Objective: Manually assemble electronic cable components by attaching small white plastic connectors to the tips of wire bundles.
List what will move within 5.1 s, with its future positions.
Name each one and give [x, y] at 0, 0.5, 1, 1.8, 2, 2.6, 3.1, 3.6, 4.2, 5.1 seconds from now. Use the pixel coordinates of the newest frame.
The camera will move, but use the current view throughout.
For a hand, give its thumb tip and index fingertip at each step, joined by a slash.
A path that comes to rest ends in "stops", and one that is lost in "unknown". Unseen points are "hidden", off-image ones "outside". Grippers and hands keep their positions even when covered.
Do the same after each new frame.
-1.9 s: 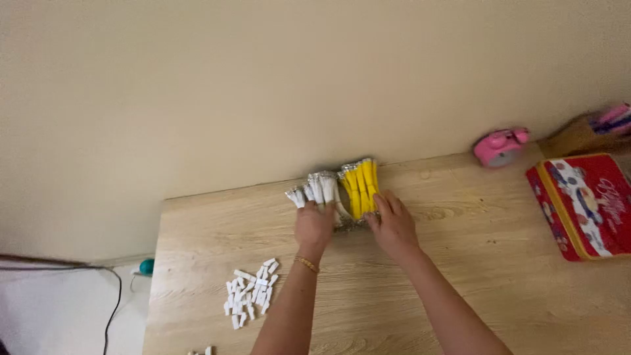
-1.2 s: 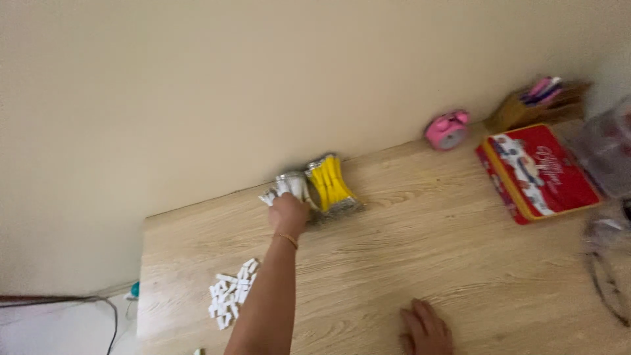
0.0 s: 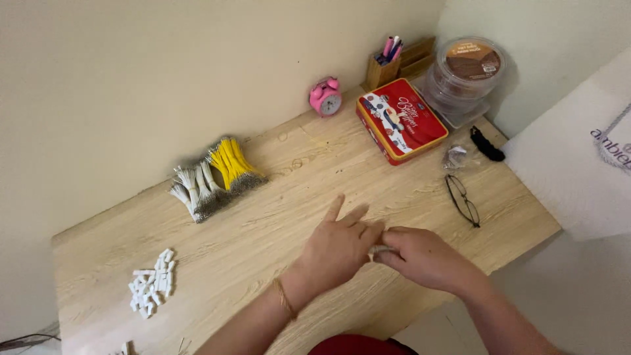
white wire bundle: [378, 251] [396, 239] [389, 244] [385, 234] [386, 235] [384, 227] [382, 226] [374, 220] [377, 225] [364, 228]
tan rubber band: hidden [399, 233] [393, 237] [386, 226] [387, 227] [385, 219] [384, 219] [376, 212] [379, 221] [365, 221]
left hand: [367, 257]/[379, 222] [394, 245]/[405, 241] [388, 249]/[402, 248] [385, 250]/[403, 236] [386, 240]/[403, 234] [384, 235]/[397, 231] [382, 232]/[393, 233] [373, 226]/[385, 221] [369, 225]/[386, 222] [372, 245]/[381, 230]
right hand: [378, 259]/[384, 257] [414, 244]/[416, 237] [400, 247]/[404, 245] [393, 239]/[397, 239] [391, 240]/[397, 240] [395, 229]/[396, 227] [389, 230]/[392, 231] [384, 224]/[382, 220] [392, 223]/[390, 221] [378, 232]/[375, 218]

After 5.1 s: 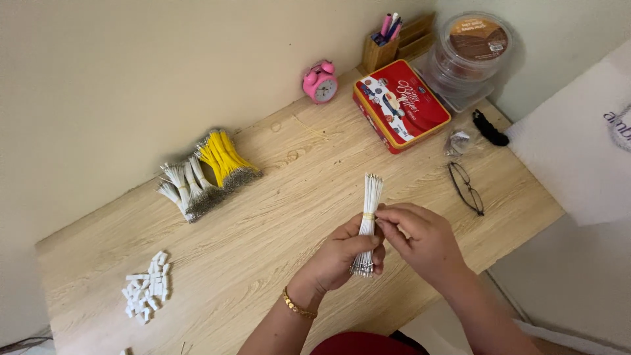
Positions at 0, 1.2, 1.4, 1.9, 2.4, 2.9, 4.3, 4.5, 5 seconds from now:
white wire bundle: [368, 223] [370, 224] [368, 223] [368, 226] [372, 227] [366, 227] [346, 231] [347, 225] [352, 195]
tan rubber band: [369, 216] [371, 217] [370, 214] [369, 219] [375, 220] [370, 220] [349, 224] [349, 219] [366, 193]
left hand: [377, 241]/[386, 224] [377, 257]/[382, 229] [374, 249]/[383, 219] [375, 259]/[386, 228] [373, 234]/[382, 209] [367, 235]/[367, 199] [344, 236]/[355, 207] [346, 229]/[353, 199] [359, 211]/[349, 174]
right hand: [384, 227]/[380, 213] [382, 218]/[386, 218] [384, 217]/[383, 217] [380, 227]/[383, 227] [386, 226]/[390, 228] [381, 231]/[384, 227] [361, 224]/[353, 221] [358, 226]/[357, 227] [398, 207]/[394, 214]

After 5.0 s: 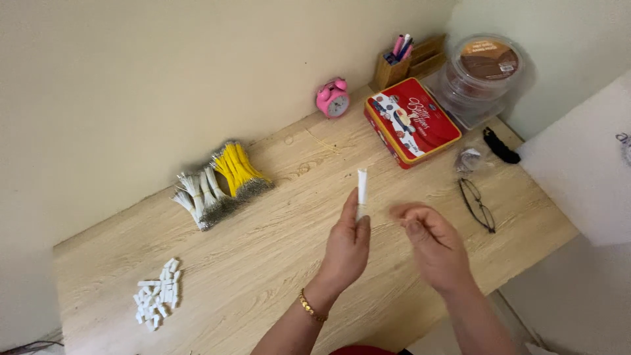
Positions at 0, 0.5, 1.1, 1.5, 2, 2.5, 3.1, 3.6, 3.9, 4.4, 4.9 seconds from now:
white wire bundle: [361, 207] [370, 243] [355, 217] [370, 218] [353, 229] [351, 225] [352, 242] [352, 237] [365, 260] [313, 256] [315, 252]
tan rubber band: [375, 206] [374, 238] [363, 226] [359, 225] [355, 224] [358, 225] [362, 231] [358, 231] [396, 216] hidden hidden
left hand: [368, 223]/[359, 187] [367, 258]/[383, 230] [361, 228]/[359, 200] [362, 236]/[361, 208] [353, 236]/[359, 211] [354, 240]/[349, 212] [350, 253]/[359, 230] [352, 245]/[357, 226] [358, 279]/[370, 255] [314, 272]/[314, 249] [316, 266]/[318, 250]
right hand: [407, 221]/[403, 228] [413, 203]/[403, 203] [373, 233]/[372, 231] [405, 212]/[398, 209] [367, 235]/[360, 228] [376, 226]/[370, 228] [384, 223]/[380, 225] [365, 235]/[366, 232] [408, 213]/[405, 213] [371, 218]/[372, 224] [301, 154]/[303, 156]

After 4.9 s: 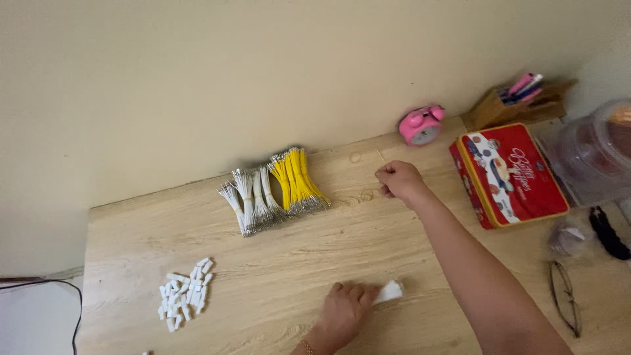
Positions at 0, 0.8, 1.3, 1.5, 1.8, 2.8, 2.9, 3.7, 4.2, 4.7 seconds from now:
white wire bundle: [376, 296] [377, 298] [357, 303] stops
yellow wire bundle: [307, 177] [307, 177] [300, 170] [302, 165] [343, 209] [451, 300] [451, 300] [438, 287] [429, 306] [402, 289]
yellowish rubber band: hidden hidden hidden [302, 161] [326, 183] [451, 298] [455, 298] hidden hidden [400, 279]
left hand: [368, 306]/[374, 289] [370, 315]/[374, 303] [329, 271]/[324, 246] [294, 228]/[288, 214] [347, 227]/[355, 217] [445, 307]/[457, 286] [448, 308]/[463, 291] [424, 301]/[427, 265] [409, 327]/[427, 298] [392, 290]/[413, 266]
right hand: [379, 176]/[379, 178] [342, 188]/[338, 183] [304, 184]/[314, 186] [306, 176]/[303, 177] [349, 238]/[343, 234] [466, 312]/[471, 315] [465, 303]/[471, 306] [457, 293]/[452, 295] [467, 262]/[455, 266] [438, 280]/[439, 295]

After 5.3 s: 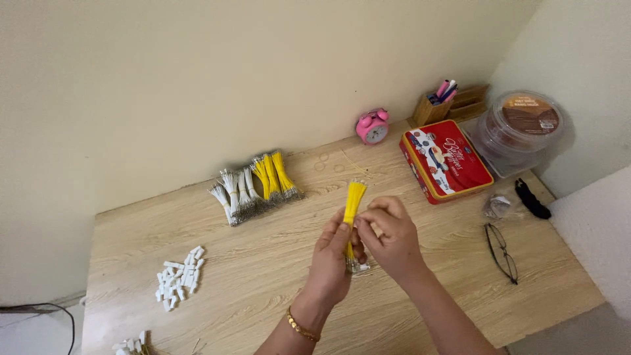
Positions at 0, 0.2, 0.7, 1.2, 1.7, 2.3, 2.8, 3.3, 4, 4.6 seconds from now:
yellow wire bundle: [350, 223] [335, 229] [362, 236] [358, 239] [369, 241] [373, 238] [356, 226] [375, 239] [378, 246] [378, 244]
yellowish rubber band: [352, 221] [355, 224] [363, 232] [360, 232] [371, 236] [375, 234] [357, 220] [376, 234] [379, 242] [379, 239]
left hand: [346, 225]/[354, 212] [331, 231]/[339, 221] [354, 232]/[367, 211] [349, 232]/[367, 219] [365, 237]/[377, 221] [370, 239]/[379, 234] [346, 224]/[372, 216] [367, 238]/[383, 242] [370, 244]/[386, 256] [376, 246]/[394, 234]
right hand: [362, 222]/[361, 220] [382, 210]/[376, 206] [371, 237]/[374, 238] [372, 238]/[369, 237] [380, 246]/[385, 243] [392, 242]/[400, 240] [398, 230]/[392, 218] [384, 243]/[386, 234] [388, 251]/[395, 246] [395, 242]/[397, 243]

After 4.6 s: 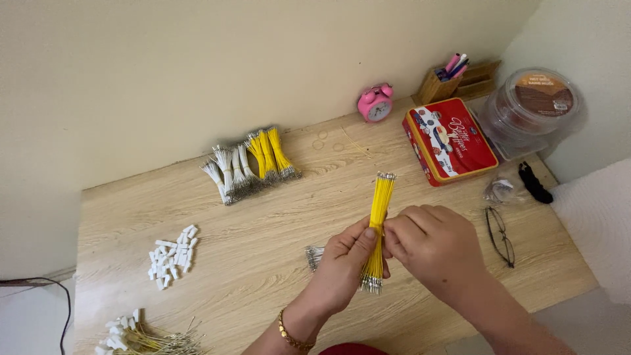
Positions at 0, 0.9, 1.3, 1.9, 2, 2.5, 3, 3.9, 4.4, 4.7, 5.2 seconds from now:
yellow wire bundle: [376, 230] [368, 224] [358, 215] [372, 220] [372, 222] [368, 213] [359, 210] [355, 214] [344, 210] [350, 210] [365, 207]
yellowish rubber band: [377, 225] [369, 219] [361, 212] [374, 217] [374, 219] [370, 210] hidden hidden [345, 207] [352, 206] [368, 206]
left hand: [373, 232]/[392, 220] [364, 224]/[382, 223] [365, 226]/[362, 199] [370, 233]/[373, 204] [373, 234]/[377, 206] [369, 226]/[362, 202] [352, 223]/[351, 196] [342, 223]/[348, 204] [344, 216]/[354, 201] [350, 219]/[360, 202] [363, 221]/[364, 198]
right hand: [393, 228]/[395, 230] [384, 225]/[385, 220] [380, 231]/[381, 219] [383, 229]/[388, 226] [384, 228]/[391, 226] [376, 217]/[385, 217] [375, 233]/[379, 237] [416, 185]/[405, 179] [364, 224]/[362, 203] [364, 213]/[363, 205] [387, 223]/[396, 232]

